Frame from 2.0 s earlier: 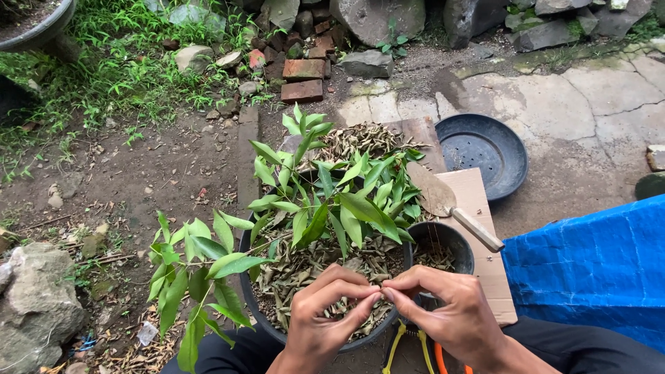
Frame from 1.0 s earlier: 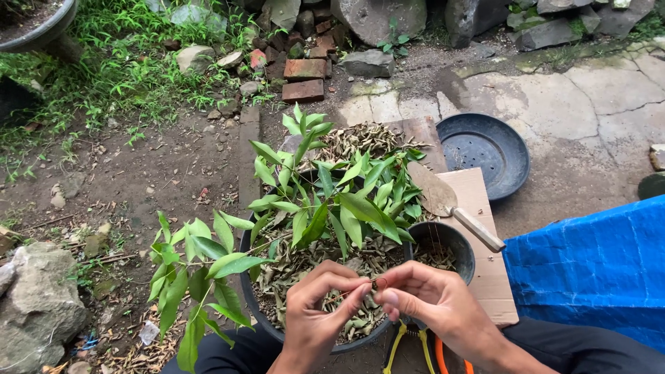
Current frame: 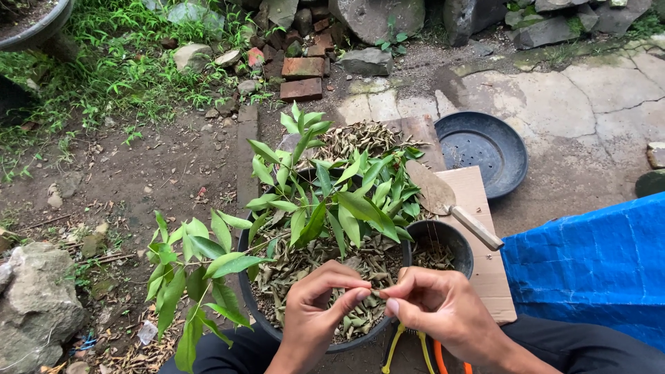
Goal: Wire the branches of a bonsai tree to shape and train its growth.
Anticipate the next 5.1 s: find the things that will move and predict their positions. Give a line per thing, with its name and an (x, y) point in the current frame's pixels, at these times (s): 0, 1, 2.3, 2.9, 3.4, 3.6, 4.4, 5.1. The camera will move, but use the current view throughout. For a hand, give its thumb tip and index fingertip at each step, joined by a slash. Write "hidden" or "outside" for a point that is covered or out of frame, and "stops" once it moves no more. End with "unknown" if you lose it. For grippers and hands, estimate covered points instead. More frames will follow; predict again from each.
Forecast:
thin copper wire: (376, 291) (361, 292) (365, 285) (367, 290) (362, 285) (363, 285) (362, 288) (361, 281)
right hand: (387, 306)/(386, 303) (378, 321)/(366, 321) (379, 312)/(368, 306) (375, 311)/(364, 300) (376, 307)/(365, 295) (378, 307)/(365, 295) (374, 314)/(365, 313) (377, 305)/(368, 283)

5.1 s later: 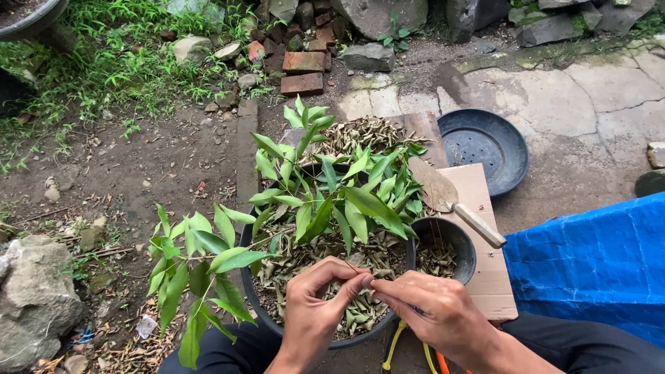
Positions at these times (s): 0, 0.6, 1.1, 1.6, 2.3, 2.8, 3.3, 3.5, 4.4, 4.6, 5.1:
right hand: (379, 303)/(370, 280) (379, 303)/(365, 289) (380, 300)/(372, 282) (382, 300)/(376, 285) (380, 297)/(367, 282) (386, 301)/(372, 282) (389, 294)/(376, 281) (391, 295)/(379, 284) (384, 294)/(368, 300) (383, 300)/(373, 310) (388, 293)/(373, 298)

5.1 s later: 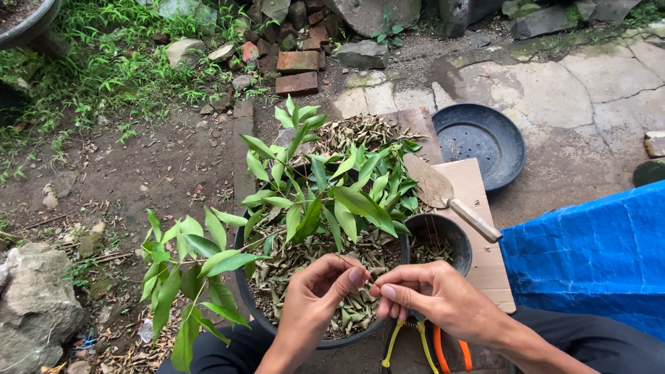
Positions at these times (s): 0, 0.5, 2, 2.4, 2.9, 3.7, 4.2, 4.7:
left hand: (360, 274)/(366, 273) (365, 280)/(364, 270) (351, 268)/(351, 260) (358, 272)/(358, 267) (355, 275)/(353, 273) (355, 274)/(353, 272) (352, 267)/(348, 265) (355, 264)/(352, 265)
right hand: (381, 293)/(367, 298) (380, 293)/(370, 280) (381, 292)/(369, 271) (382, 285)/(368, 291) (382, 295)/(366, 296) (380, 298)/(365, 288) (383, 287)/(361, 273) (390, 292)/(374, 267)

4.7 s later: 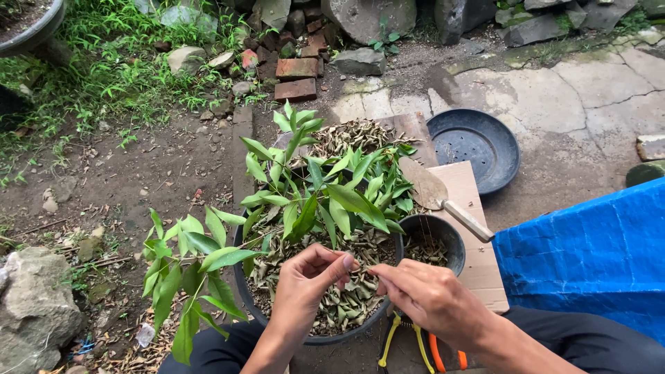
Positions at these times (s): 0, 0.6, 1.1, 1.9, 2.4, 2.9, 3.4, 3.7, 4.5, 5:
thin copper wire: (361, 267) (371, 267) (342, 258) (335, 257) (332, 256) (331, 255) (328, 256) (326, 258) (328, 262) (334, 274)
left hand: (352, 263)/(349, 264) (355, 263)/(359, 260) (336, 260)/(351, 269) (328, 258)/(344, 269) (326, 257)/(343, 268) (326, 257)/(342, 268) (322, 258)/(338, 267) (321, 258)/(335, 272) (324, 261)/(340, 272) (333, 279)/(338, 283)
right hand: (386, 290)/(371, 266) (402, 289)/(389, 283) (423, 332)/(419, 328) (385, 299)/(366, 288) (384, 301)/(364, 291) (372, 308)/(353, 298) (373, 307)/(357, 298) (367, 307)/(352, 297) (342, 325)/(332, 313) (356, 372)/(357, 373)

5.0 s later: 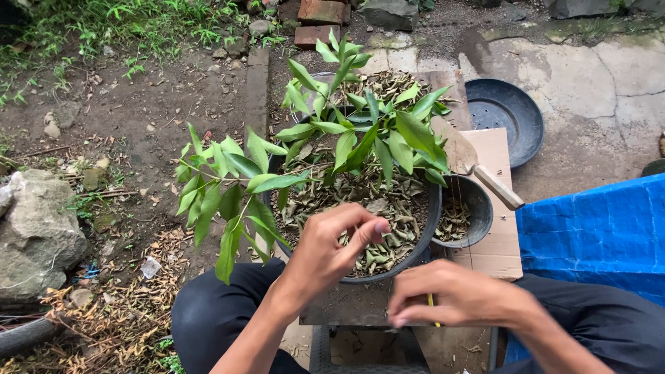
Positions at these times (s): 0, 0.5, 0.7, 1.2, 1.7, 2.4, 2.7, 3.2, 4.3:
thin copper wire: (382, 224) (392, 247) (394, 251) (406, 278) (414, 279) (408, 280) (411, 269) (406, 263) (400, 255)
short thin copper wire piece: (393, 317) (425, 244) (414, 239) (415, 254) (412, 269) (409, 277) (414, 268) (410, 266) (406, 258)
left hand: (384, 229)/(383, 235) (392, 252)/(390, 241) (394, 252)/(390, 244) (402, 283)/(400, 277) (417, 284)/(408, 274) (410, 286)/(396, 276) (415, 272)/(403, 261) (412, 267)/(398, 259) (402, 256)/(389, 251)
right hand: (396, 322)/(392, 323) (435, 247)/(428, 241) (423, 290)/(417, 237) (422, 288)/(418, 249) (416, 299)/(415, 272) (414, 299)/(410, 275) (419, 286)/(407, 262) (414, 288)/(409, 267) (412, 281)/(410, 262)

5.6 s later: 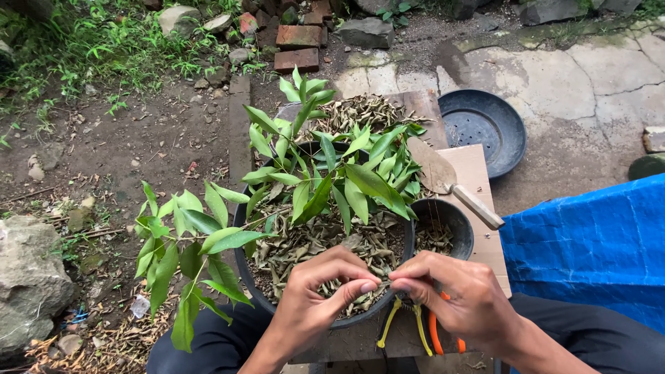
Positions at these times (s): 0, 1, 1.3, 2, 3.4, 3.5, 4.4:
thin copper wire: (382, 280) (379, 273) (383, 275) (379, 272) stops
left hand: (371, 284)/(377, 284) (376, 279)/(376, 282) (381, 285)/(378, 282) (380, 279)/(370, 280) (367, 272)/(357, 279) (366, 274)/(355, 281) (365, 275)/(374, 272)
right hand: (399, 290)/(395, 281) (399, 276)/(387, 267) (399, 275)/(392, 267) (386, 284)/(384, 274) (403, 274)/(394, 284) (403, 278)/(394, 285) (408, 271)/(398, 289)

